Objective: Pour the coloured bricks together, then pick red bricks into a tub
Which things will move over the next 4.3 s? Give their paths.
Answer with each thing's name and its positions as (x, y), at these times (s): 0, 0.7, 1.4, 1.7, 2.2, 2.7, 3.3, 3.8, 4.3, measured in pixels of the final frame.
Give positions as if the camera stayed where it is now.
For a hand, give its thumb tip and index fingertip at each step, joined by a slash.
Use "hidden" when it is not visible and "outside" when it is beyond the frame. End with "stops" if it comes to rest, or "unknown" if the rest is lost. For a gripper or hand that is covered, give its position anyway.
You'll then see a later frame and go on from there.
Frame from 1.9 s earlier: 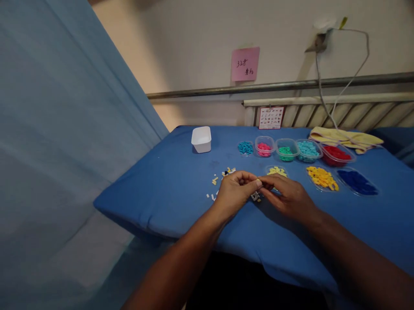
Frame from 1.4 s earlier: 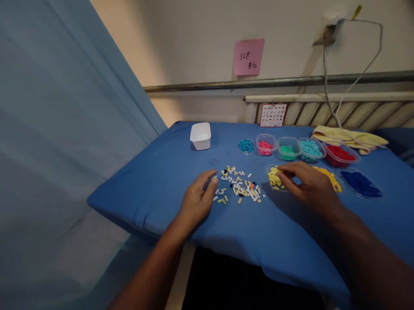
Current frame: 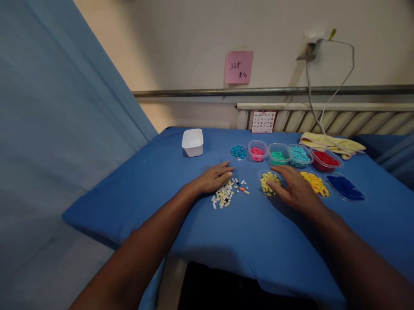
pile of white and cream bricks: (226, 192) (233, 200) (222, 197) (222, 197) (222, 197) (222, 197) (222, 197) (222, 197) (239, 192)
pale yellow bricks: (269, 183) (266, 177) (216, 164) (208, 162) (210, 162) (211, 158) (214, 151) (218, 152) (218, 152)
clear plastic lid: (270, 183) (266, 177) (216, 165) (209, 162) (210, 162) (211, 159) (214, 152) (218, 152) (218, 152)
left hand: (233, 174)/(236, 170) (241, 197)/(250, 193) (206, 152)/(212, 160) (204, 155)/(208, 155) (212, 168)/(207, 158) (211, 168)/(207, 156) (214, 157)/(211, 147) (213, 158)/(217, 155) (249, 197)/(250, 181)
right hand: (269, 181)/(269, 169) (263, 190)/(270, 170) (219, 176)/(225, 163) (209, 170)/(216, 162) (229, 161)/(227, 157) (235, 159)/(235, 161) (239, 160)/(236, 160) (248, 178)/(244, 177) (249, 174)/(245, 174)

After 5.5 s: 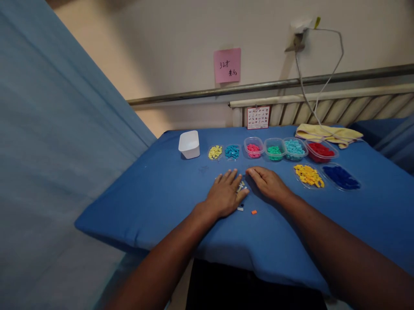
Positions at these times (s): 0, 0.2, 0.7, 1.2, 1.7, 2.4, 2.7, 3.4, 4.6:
pile of white and cream bricks: (241, 189) (238, 189) (230, 194) (230, 194) (230, 194) (230, 194) (230, 194) (230, 194) (225, 198)
left hand: (248, 191)/(242, 176) (253, 208)/(246, 185) (217, 205)/(212, 186) (231, 180)/(232, 178) (219, 175)/(223, 171) (218, 170)/(223, 168) (217, 170)/(222, 167) (227, 182)/(229, 171) (215, 188)/(218, 190)
right hand: (250, 171)/(246, 177) (249, 173)/(244, 177) (248, 182)/(241, 180) (245, 183)/(241, 183) (245, 182)/(241, 182) (230, 182)/(231, 184) (242, 175)/(242, 176) (257, 218)/(248, 203) (226, 206)/(220, 198)

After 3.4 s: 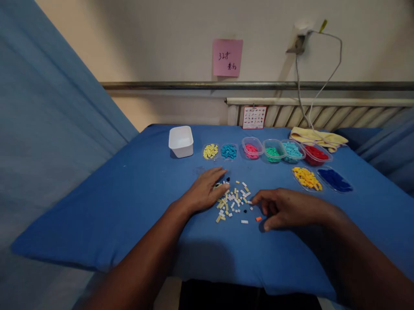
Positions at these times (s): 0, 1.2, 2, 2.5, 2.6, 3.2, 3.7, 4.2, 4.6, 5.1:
pile of white and cream bricks: (234, 200) (224, 203) (230, 199) (230, 199) (230, 199) (237, 194) (234, 189) stops
left hand: (229, 186)/(228, 173) (215, 192)/(217, 194) (220, 195)/(220, 196) (233, 190)/(229, 170) (236, 204)/(232, 174) (239, 189)/(237, 180) (232, 190)/(223, 160) (224, 184)/(215, 156) (228, 184)/(215, 155) (228, 187)/(218, 158)
right hand: (263, 226)/(252, 209) (229, 213)/(221, 204) (232, 201)/(225, 195) (279, 164)/(277, 163) (297, 166)/(299, 166) (247, 187)/(244, 180) (244, 188)/(249, 160) (254, 183)/(261, 155) (252, 185)/(259, 156) (254, 188)/(263, 160)

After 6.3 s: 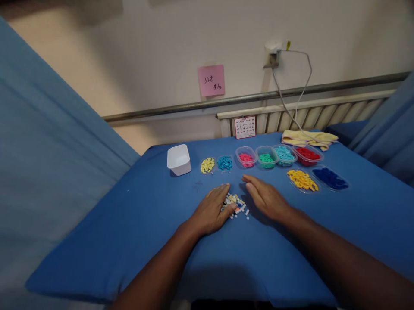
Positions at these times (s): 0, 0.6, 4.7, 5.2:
left hand: (236, 207)/(231, 186) (251, 200)/(252, 199) unknown

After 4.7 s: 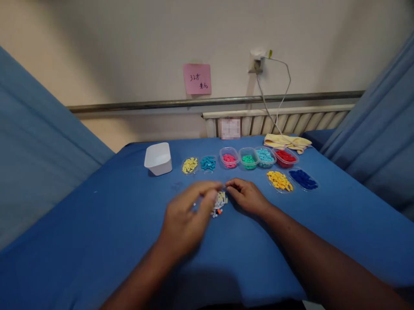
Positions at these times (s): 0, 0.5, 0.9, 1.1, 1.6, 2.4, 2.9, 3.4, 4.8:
pale yellow bricks: (190, 165) (190, 165) (191, 165) (191, 164) (192, 168) (192, 175) (191, 177) (194, 179) (212, 192)
clear plastic lid: (190, 166) (190, 166) (190, 166) (190, 165) (191, 168) (191, 176) (191, 177) (194, 179) (202, 183)

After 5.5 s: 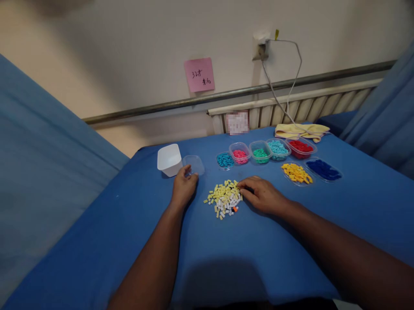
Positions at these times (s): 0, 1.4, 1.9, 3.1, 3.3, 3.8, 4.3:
clear plastic lid: (193, 165) (216, 160) (216, 160) (216, 160) (216, 160) (212, 160) (205, 175)
teal bricks: (224, 160) (226, 167) (221, 169) (224, 188) stops
clear plastic lid: (224, 161) (234, 165) (231, 168) (212, 162) (205, 157) (207, 160) (198, 176)
left hand: (197, 173)/(191, 165) (227, 172)/(213, 172) (219, 182)/(210, 168) (195, 170)/(192, 165) (195, 165)/(189, 159) (205, 171)/(204, 171) (190, 192)/(187, 195)
right hand: (241, 192)/(237, 191) (240, 183)/(236, 184) stops

